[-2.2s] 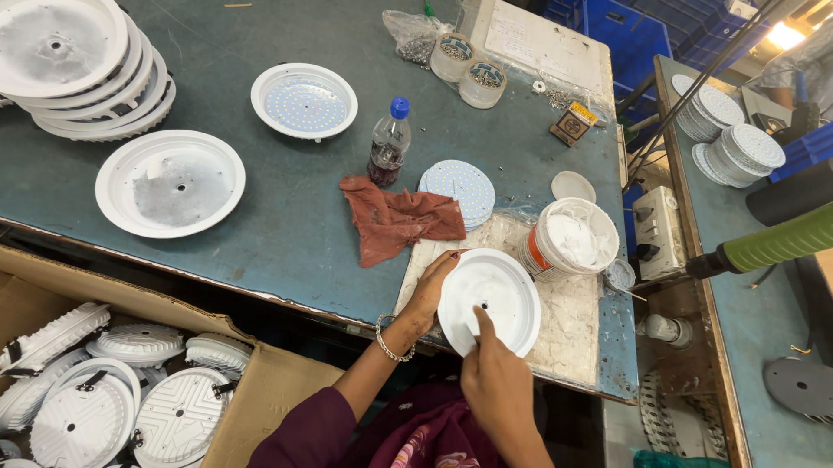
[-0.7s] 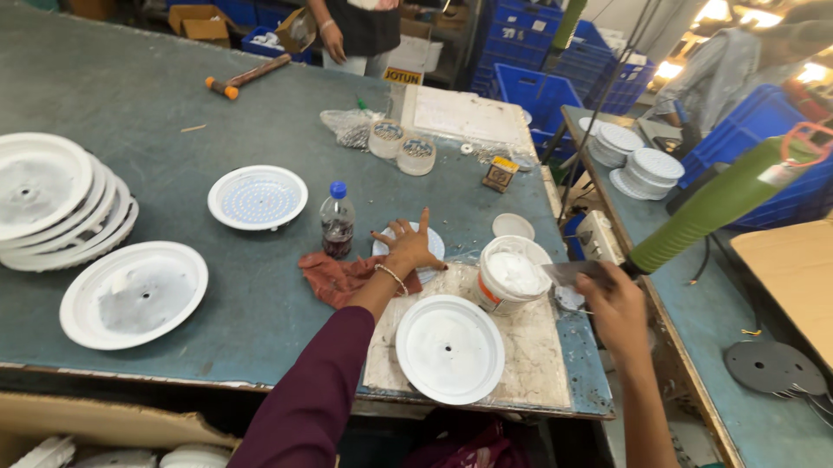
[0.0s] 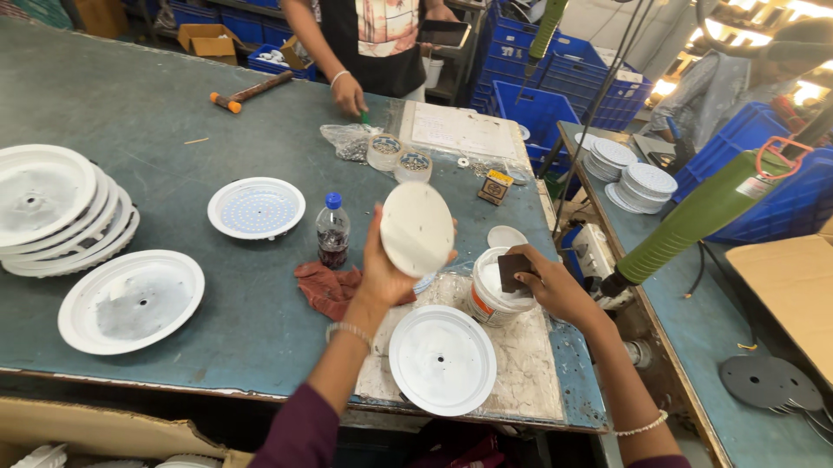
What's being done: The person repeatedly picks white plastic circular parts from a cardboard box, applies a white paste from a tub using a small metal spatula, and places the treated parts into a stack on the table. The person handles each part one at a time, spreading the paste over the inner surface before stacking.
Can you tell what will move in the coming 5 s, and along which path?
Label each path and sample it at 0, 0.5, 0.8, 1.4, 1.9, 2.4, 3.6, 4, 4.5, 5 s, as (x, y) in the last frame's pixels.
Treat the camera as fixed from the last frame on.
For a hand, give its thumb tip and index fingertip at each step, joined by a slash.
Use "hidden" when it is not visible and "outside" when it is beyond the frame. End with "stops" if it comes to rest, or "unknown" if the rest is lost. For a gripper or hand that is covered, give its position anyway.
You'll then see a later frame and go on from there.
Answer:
metal spatula: (514, 272) (504, 271) (517, 268) (504, 291) (449, 351) (498, 341) (497, 357) (496, 374) (490, 370) (475, 405)
round LED board: (418, 229) (406, 295) (411, 306) (429, 321) (437, 341) (441, 350) (462, 381) (466, 377) (459, 377) (464, 382)
left hand: (376, 209)/(427, 201) (346, 276)/(423, 256) (356, 287)/(422, 268) (380, 305)/(432, 288) (398, 330)/(446, 314) (407, 348)/(444, 323) (453, 401)/(462, 333) (461, 387)/(468, 332) (444, 364)/(470, 361) (439, 353)/(475, 359)
right hand: (517, 276)/(510, 254) (511, 278)/(509, 253) (518, 273)/(534, 255) (507, 304)/(501, 290) (454, 378)/(449, 348) (497, 350)/(493, 339) (486, 358)/(486, 360) (485, 378)/(489, 363) (480, 371)/(479, 344) (483, 414)/(476, 388)

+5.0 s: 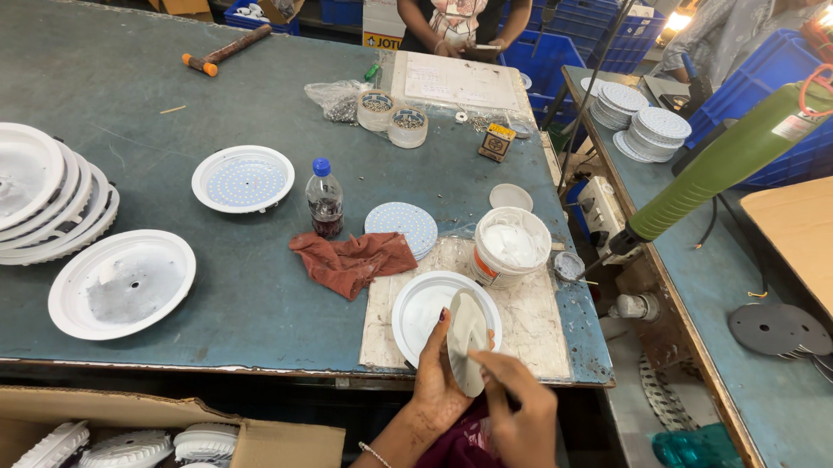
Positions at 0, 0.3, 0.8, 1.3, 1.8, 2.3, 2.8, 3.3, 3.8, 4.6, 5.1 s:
metal spatula: (479, 364) (487, 359) (510, 372) (462, 365) (499, 341) (481, 379) (498, 365) (515, 329) (489, 404) (508, 362) (485, 409)
round LED board: (467, 342) (471, 340) (462, 334) (447, 326) (451, 328) (447, 330) (459, 332) (468, 335) (465, 340) stops
left hand: (441, 315)/(478, 318) (443, 311)/(477, 313) (425, 303)/(467, 301) (428, 323)/(442, 293) (419, 318)/(458, 299) (426, 331)/(445, 297) (447, 347)/(451, 285) (456, 346)/(460, 292) (430, 319)/(473, 313) (429, 319)/(473, 310) (426, 315)/(482, 314)
right hand: (487, 372)/(479, 347) (490, 363)/(476, 339) (505, 374)/(494, 353) (473, 383)/(466, 350) (494, 349)/(488, 325) (482, 384)/(476, 361) (485, 363)/(488, 351) (499, 335)/(503, 308) (489, 394)/(474, 368) (500, 362)/(490, 338) (491, 409)/(472, 378)

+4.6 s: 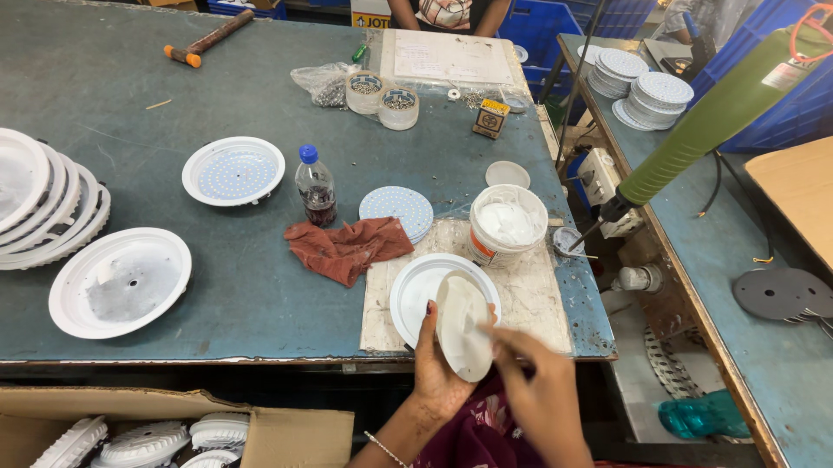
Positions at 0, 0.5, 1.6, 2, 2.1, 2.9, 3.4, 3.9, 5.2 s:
metal spatula: (505, 346) (484, 394) (478, 392) (547, 307) (545, 298) (540, 298) (539, 302) (538, 302) hidden
white round plastic housing: (444, 304) (444, 304) (444, 304) (444, 304) (444, 304) (450, 305) (450, 310) (431, 308) (225, 161)
round LED board: (463, 326) (463, 332) (443, 314) (446, 288) (454, 295) (449, 305) (449, 310) (431, 308) (225, 164)
left hand: (426, 308)/(470, 297) (421, 303)/(479, 299) (392, 294)/(448, 279) (461, 307)/(449, 254) (481, 330)/(469, 269) (440, 322)/(432, 271) (417, 316)/(403, 306) (390, 321)/(394, 306) (175, 217)/(182, 209)
right hand: (497, 346)/(487, 323) (490, 393)/(470, 364) (485, 398)/(470, 365) (543, 310)/(545, 295) (544, 302)/(547, 288) (537, 302)/(540, 288) stops

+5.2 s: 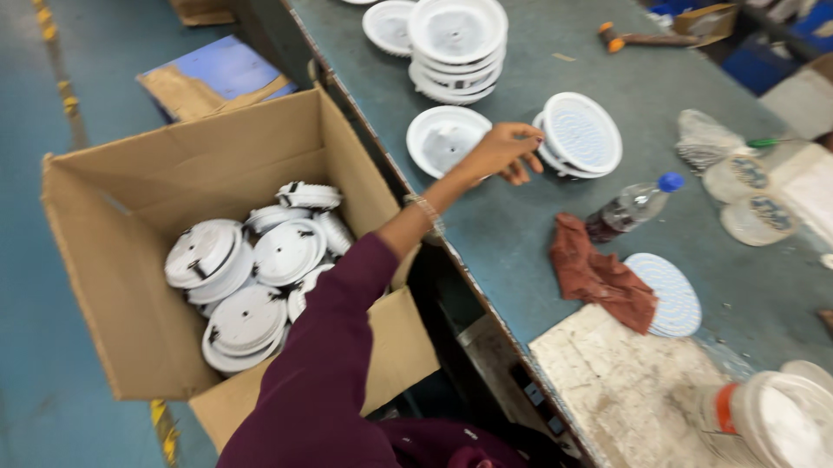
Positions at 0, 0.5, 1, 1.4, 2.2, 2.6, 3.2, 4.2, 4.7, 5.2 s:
metal spatula: hidden hidden outside outside outside outside outside outside (824, 463) (796, 446)
white round plastic housing: (200, 254) (200, 254) (200, 254) (205, 247) (265, 232) (473, 324) (598, 402) stops
left hand: (537, 146)/(540, 144) (296, 266)/(277, 267) (266, 277)/(223, 251) (232, 270)/(195, 247) (241, 216)/(249, 215) (440, 263)/(451, 268) (605, 332)/(612, 351) (609, 323)/(619, 353) (611, 335)/(619, 355) (610, 336)/(620, 355)

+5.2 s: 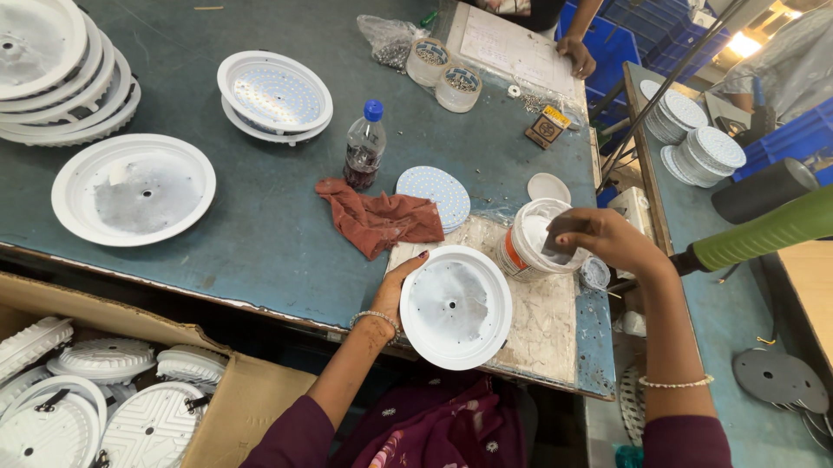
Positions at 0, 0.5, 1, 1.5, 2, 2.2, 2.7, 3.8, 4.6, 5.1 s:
metal spatula: (561, 239) (565, 224) (556, 229) (557, 227) (572, 215) (564, 222) (568, 215) (589, 214) (523, 273) (468, 293)
right hand: (560, 241)/(551, 232) (560, 222)/(573, 209) (553, 228)/(554, 215) (556, 228)/(555, 216) (570, 214)/(574, 200) (564, 222)/(562, 214) (566, 214)/(564, 206) (591, 211)/(600, 200) (537, 285)/(527, 262) (468, 325)/(462, 294)

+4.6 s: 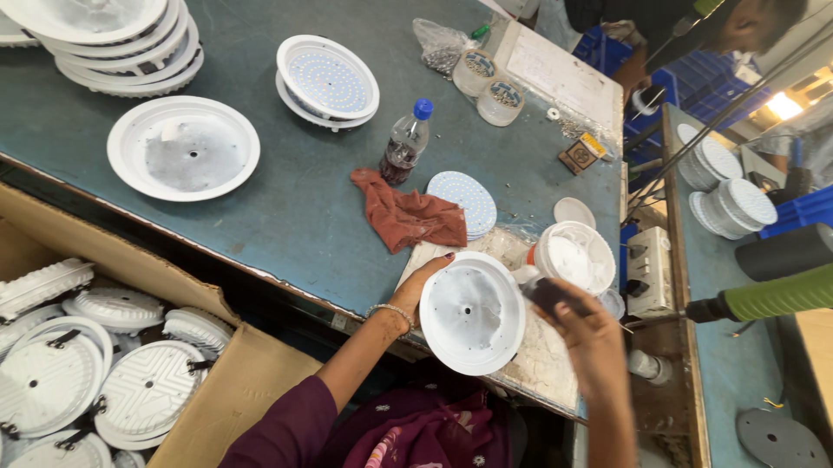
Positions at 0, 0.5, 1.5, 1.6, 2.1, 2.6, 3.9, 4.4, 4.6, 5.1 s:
metal spatula: (547, 292) (488, 304) (526, 318) (523, 314) (508, 337) (500, 375) (518, 339) (517, 319) (499, 352) (511, 318)
white round plastic housing: (471, 312) (472, 314) (488, 332) (490, 334) (497, 335) (492, 325) (492, 333) stops
left hand: (449, 255)/(469, 269) (447, 269)/(463, 267) (493, 299)/(491, 281) (496, 304)/(494, 283) (507, 302)/(507, 286) (493, 278)/(496, 274) (489, 302)/(483, 287) (486, 302)/(481, 288) (482, 299)/(478, 286) (478, 298)/(474, 286)
right hand: (560, 306)/(552, 283) (483, 336)/(482, 305) (529, 313)/(525, 307) (525, 309)/(524, 299) (500, 342)/(506, 316) (506, 378)/(490, 362) (516, 345)/(511, 320) (517, 331)/(513, 313) (499, 359)/(496, 337) (515, 325)/(516, 309)

